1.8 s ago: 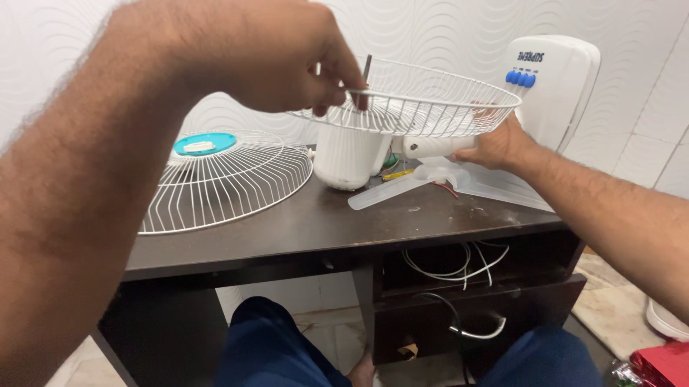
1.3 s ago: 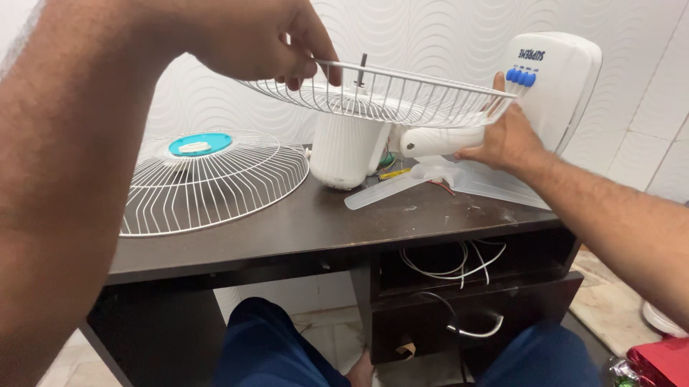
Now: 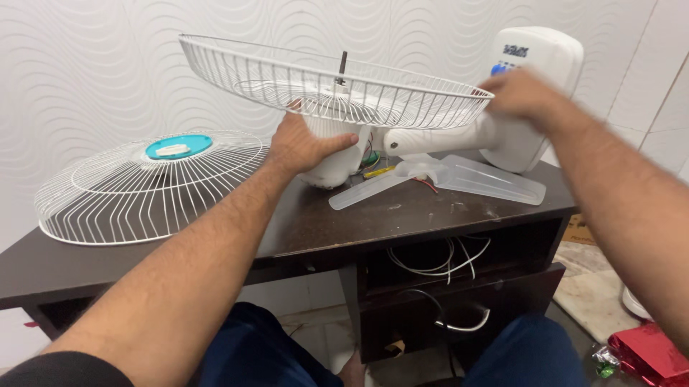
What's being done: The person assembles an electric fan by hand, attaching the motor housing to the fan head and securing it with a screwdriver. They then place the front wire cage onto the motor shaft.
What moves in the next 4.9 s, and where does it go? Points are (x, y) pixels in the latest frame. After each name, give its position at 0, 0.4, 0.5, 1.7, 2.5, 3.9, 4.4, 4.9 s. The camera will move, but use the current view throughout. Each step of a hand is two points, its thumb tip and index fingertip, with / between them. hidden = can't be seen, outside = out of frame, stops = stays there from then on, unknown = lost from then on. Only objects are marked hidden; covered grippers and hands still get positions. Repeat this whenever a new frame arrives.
white wire rear fan cage: (338, 92) (304, 96) (304, 96) (311, 97) (321, 94) (321, 100) (311, 99) (314, 98)
white fan body with motor housing: (431, 139) (418, 127) (416, 127) (408, 136) (409, 138) (414, 141) (417, 147) (422, 135)
left hand: (354, 141)/(327, 115) (336, 136)/(300, 115) (338, 135)/(307, 117) (348, 141)/(322, 110) (343, 145)/(310, 111) (345, 144)/(314, 111) (345, 144)/(321, 121) (342, 147)/(308, 137)
right hand: (477, 104)/(476, 93) (355, 107)/(347, 70) (347, 119)/(335, 80) (314, 109)/(324, 80) (308, 98)/(313, 79) (314, 68)/(329, 50) (366, 160)/(349, 129) (358, 129)/(344, 122)

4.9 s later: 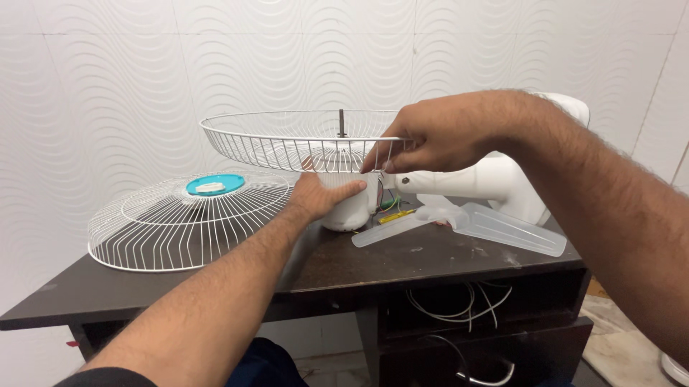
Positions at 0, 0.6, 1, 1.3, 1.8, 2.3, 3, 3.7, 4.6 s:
white wire rear fan cage: (340, 142) (341, 144) (340, 142) (341, 145) (347, 137) (338, 138) (349, 138) (334, 123) (336, 134)
white fan body with motor housing: (441, 181) (457, 188) (450, 185) (448, 188) (445, 181) stops
left hand: (363, 185)/(330, 174) (367, 187)/(339, 164) (364, 186)/(324, 166) (367, 189)/(332, 164) (368, 187)/(331, 170) (265, 153)/(270, 150) (312, 178)/(312, 166) (359, 186)/(324, 159) (356, 191)/(334, 160)
right hand: (382, 173)/(368, 165) (382, 203)/(369, 182) (373, 170)/(367, 158) (375, 175)/(356, 161) (388, 172)/(375, 156) (390, 181)/(374, 169) (368, 173)/(354, 157) (345, 154)/(345, 136) (338, 163)/(328, 158)

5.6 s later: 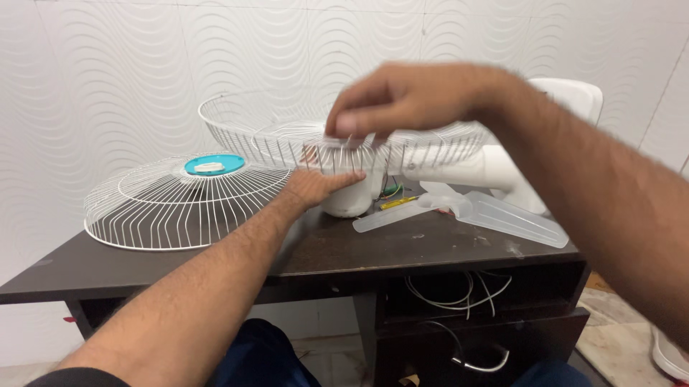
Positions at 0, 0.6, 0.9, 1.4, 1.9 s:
white plastic lock nut: (209, 167) (209, 167) (209, 166) (210, 166) (125, 31)
left hand: (359, 180)/(337, 155) (322, 178)/(306, 151) (210, 132)/(217, 129) (215, 170)/(203, 163) (145, 22)/(138, 28)
right hand: (342, 138)/(333, 139) (349, 139)/(336, 122) (349, 141)/(342, 120) (349, 136)/(346, 117) (354, 132)/(354, 120)

